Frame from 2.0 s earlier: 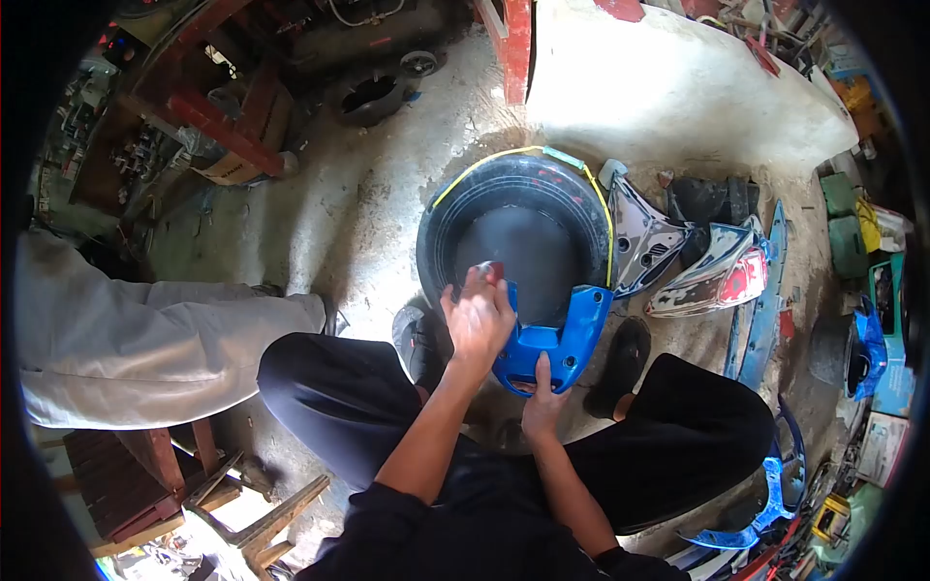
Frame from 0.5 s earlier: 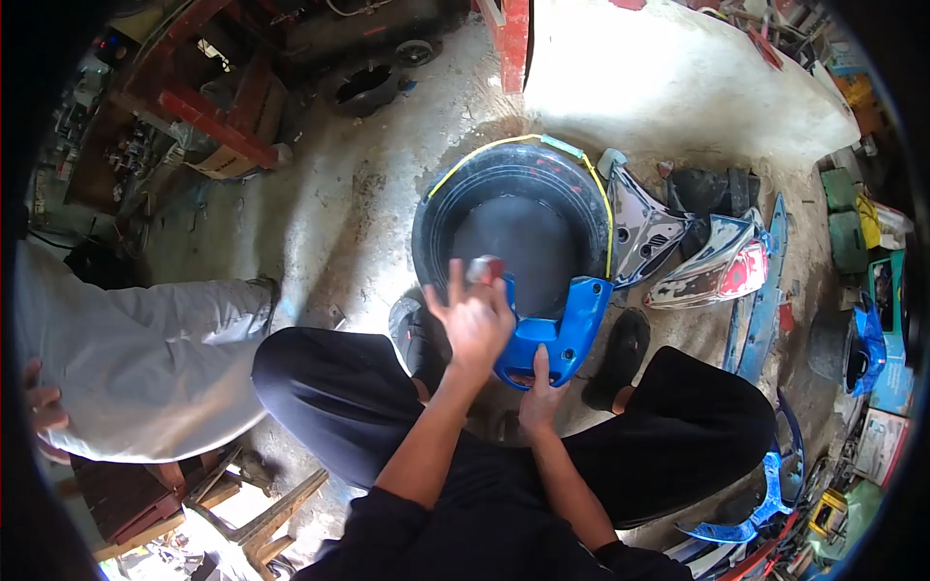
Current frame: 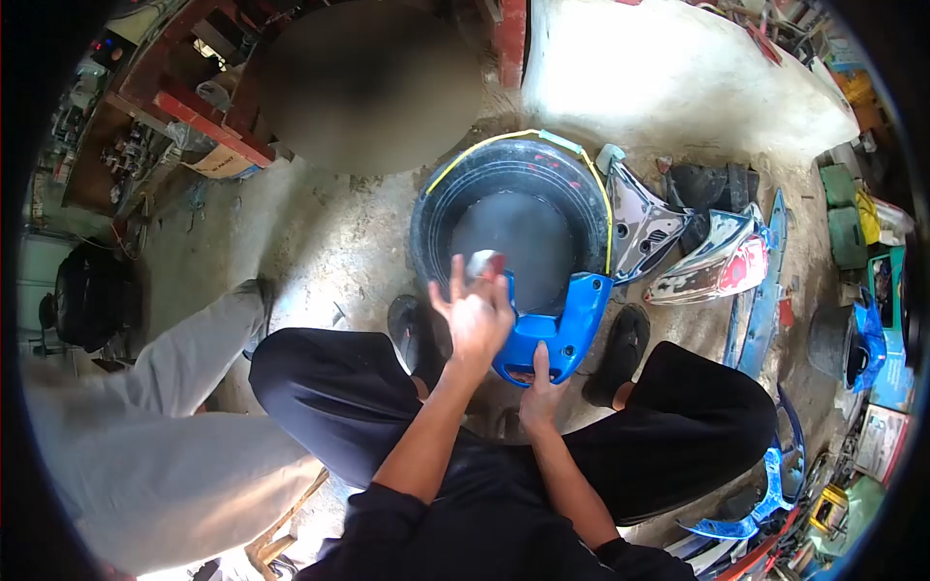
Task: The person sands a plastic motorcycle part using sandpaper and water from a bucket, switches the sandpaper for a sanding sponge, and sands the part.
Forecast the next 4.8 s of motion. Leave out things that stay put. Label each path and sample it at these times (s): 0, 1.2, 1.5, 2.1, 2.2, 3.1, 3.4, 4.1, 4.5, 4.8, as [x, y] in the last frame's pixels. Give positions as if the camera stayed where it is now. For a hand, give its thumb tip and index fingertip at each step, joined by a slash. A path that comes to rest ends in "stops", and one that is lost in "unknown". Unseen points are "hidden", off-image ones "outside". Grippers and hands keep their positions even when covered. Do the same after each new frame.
folded red and grey sandpaper: [487, 264] [503, 274] [472, 261] [479, 262] [495, 265] [516, 276] [504, 268] [503, 269] [524, 283] [501, 280]
left hand: [501, 279]/[494, 275] [513, 293]/[507, 293] [491, 278]/[483, 282] [504, 279]/[494, 275] [509, 279]/[500, 278] [529, 294]/[522, 298] [514, 285]/[509, 281] [516, 289]/[509, 275] [529, 299]/[524, 300] [504, 300]/[502, 286]

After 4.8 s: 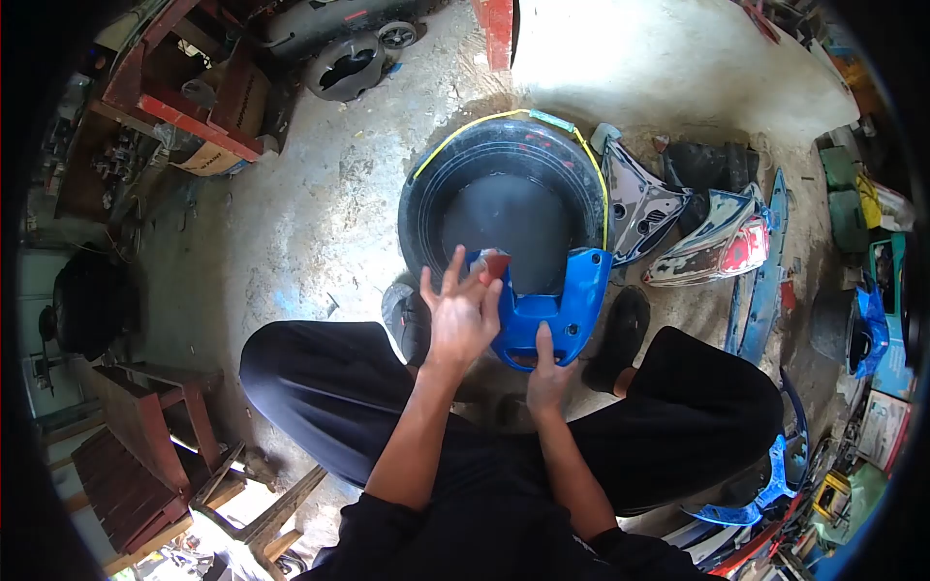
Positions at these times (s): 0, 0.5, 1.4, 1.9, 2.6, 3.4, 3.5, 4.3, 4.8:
blue U-shaped plastic motorcycle part: [542, 318] [552, 307] [555, 299] stops
folded red and grey sandpaper: [493, 264] [516, 281] [523, 274] [526, 259] [507, 260] [521, 281] [528, 274] [519, 255] [521, 250]
left hand: [496, 285]/[494, 271] [521, 307]/[524, 284] [532, 295]/[527, 277] [537, 283]/[531, 260] [521, 274]/[507, 262] [534, 301]/[521, 289] [538, 279]/[526, 269] [531, 271]/[520, 262] [535, 266]/[524, 255]
right hand: [545, 326]/[546, 319] [562, 309]/[560, 304] [562, 308]/[555, 307] [553, 308]/[545, 313] [556, 307]/[552, 306] stops

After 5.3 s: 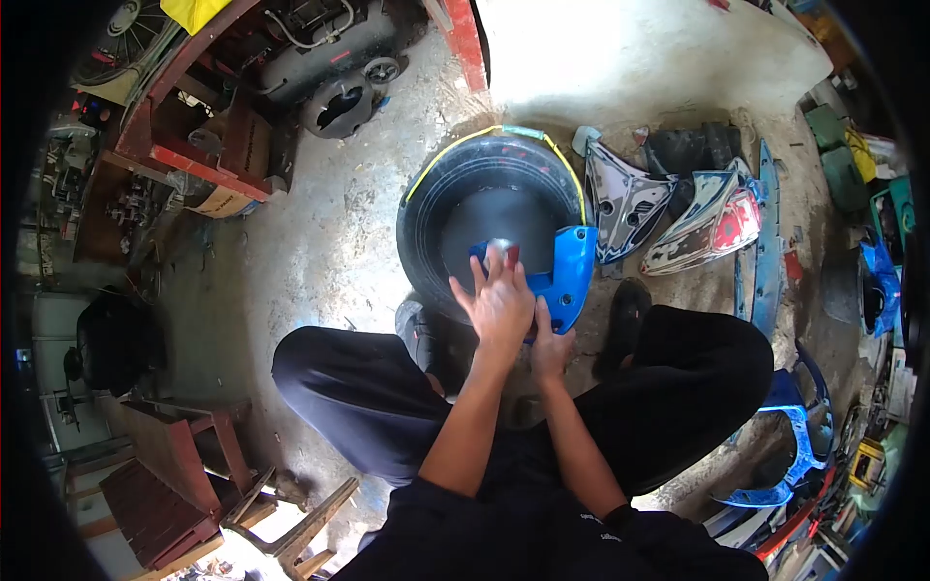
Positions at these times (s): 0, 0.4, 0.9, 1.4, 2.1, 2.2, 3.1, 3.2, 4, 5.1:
blue U-shaped plastic motorcycle part: [545, 292] [538, 294] [536, 295] [536, 294] [539, 294] [533, 299] [502, 295] [506, 279] [527, 289] [509, 263]
folded red and grey sandpaper: [503, 254] [484, 253] [474, 246] [469, 244] [503, 292] [480, 275] [454, 264] [430, 237] [493, 249] [522, 282]
left hand: [521, 274]/[507, 263] [497, 265]/[481, 256] [489, 259]/[471, 251] [480, 254]/[471, 252] [513, 316]/[500, 302] [492, 299]/[479, 278] [448, 291]/[443, 270] [438, 279]/[430, 257] [481, 293]/[478, 251] [501, 319]/[507, 287]

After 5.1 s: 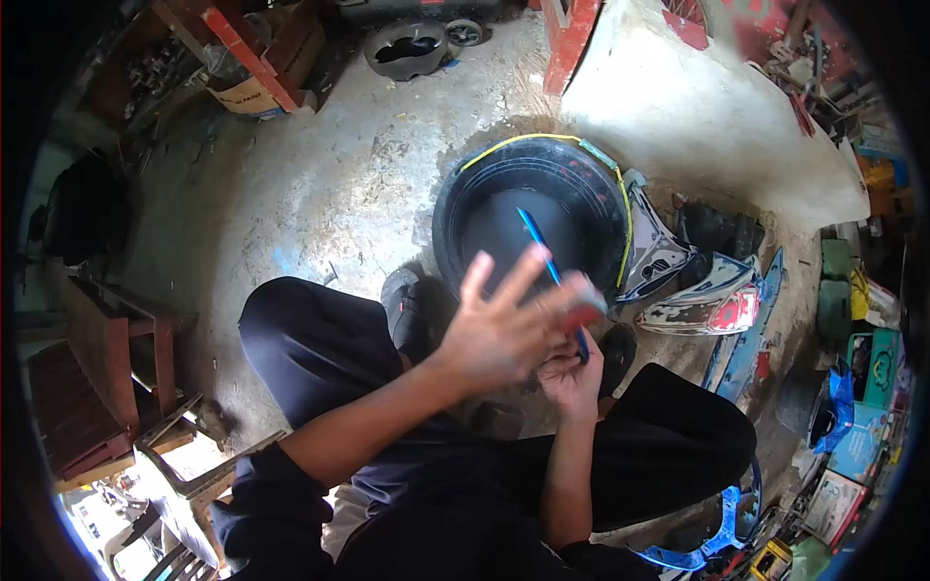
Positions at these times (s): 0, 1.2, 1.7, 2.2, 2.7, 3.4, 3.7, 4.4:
blue U-shaped plastic motorcycle part: [555, 276] [550, 288] [563, 300] [577, 273] [565, 297] [562, 274] [556, 271] [557, 290]
folded red and grey sandpaper: [581, 304] [518, 216] [568, 254] [595, 332] [557, 229] [592, 316] [586, 303] [537, 208]
left hand: [548, 333]/[564, 303] [514, 251]/[516, 222] [550, 290]/[558, 253] [559, 354]/[585, 322] [547, 270]/[544, 242] [558, 332]/[562, 313] [556, 306]/[565, 281] [541, 239]/[540, 212]

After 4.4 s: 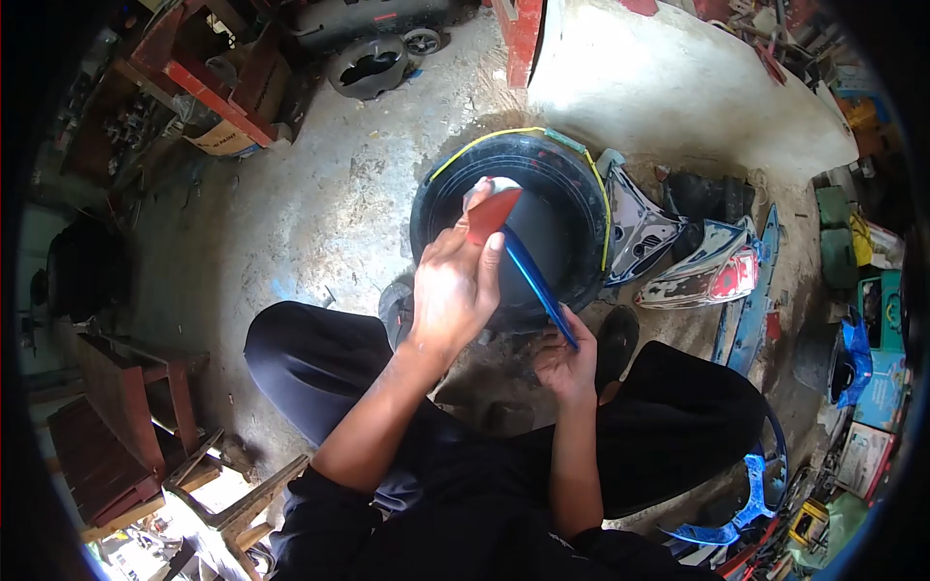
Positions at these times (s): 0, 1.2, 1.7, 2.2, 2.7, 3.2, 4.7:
blue U-shaped plastic motorcycle part: [538, 283] [541, 286] [547, 289] [542, 288] [542, 304] [540, 306] [552, 292]
folded red and grey sandpaper: [493, 208] [538, 230] [540, 223] [537, 249] [541, 272] [531, 280] [516, 217]
left hand: [500, 238]/[497, 211] [532, 250]/[536, 245] [536, 233]/[526, 239] [532, 261]/[531, 260] [537, 291]/[532, 290] [515, 297]/[495, 303] [517, 238]/[492, 251]

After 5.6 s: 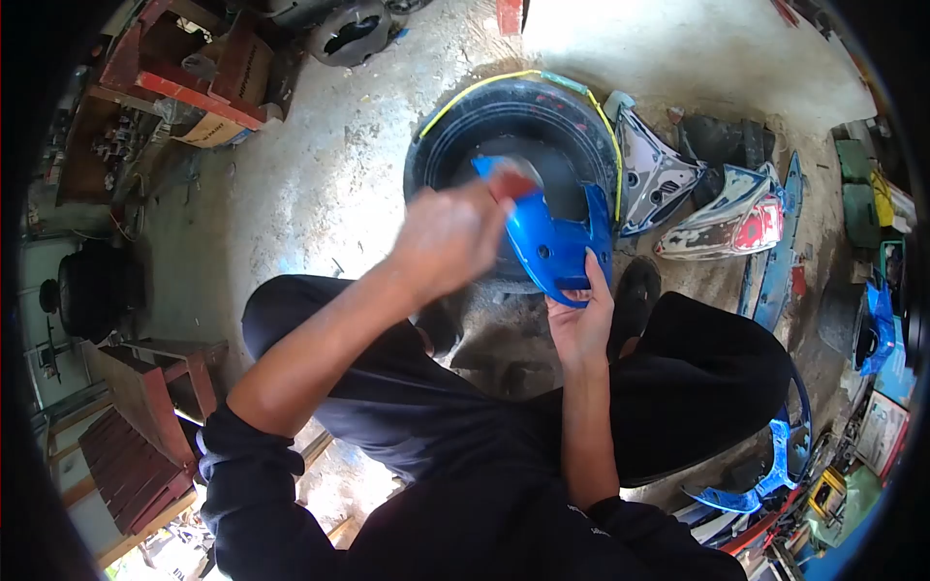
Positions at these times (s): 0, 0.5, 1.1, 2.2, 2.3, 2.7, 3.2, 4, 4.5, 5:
blue U-shaped plastic motorcycle part: [557, 245] [556, 244] [557, 248] [589, 252] [587, 251] [580, 253] [581, 261] [566, 258] [573, 261] [553, 255]
folded red and grey sandpaper: [513, 180] [504, 168] [511, 180] [524, 186] [533, 186] [540, 205] [535, 254] [521, 255] [522, 258] [513, 244]
left hand: [509, 218]/[499, 222] [500, 206]/[483, 213] [508, 219]/[485, 231] [506, 214]/[527, 177] [514, 219]/[546, 178] [538, 232]/[550, 198] [549, 271]/[534, 271] [518, 260]/[501, 252] [526, 274]/[478, 248] [516, 256]/[466, 236]
right hand: [592, 262]/[578, 246] [591, 258]/[577, 244] [593, 266]/[578, 248] [607, 263]/[595, 256] [598, 266]/[589, 256] [568, 272]/[568, 270] [562, 281]/[555, 289] [550, 289]/[549, 296] [556, 285]/[554, 288] [542, 284]/[543, 289]

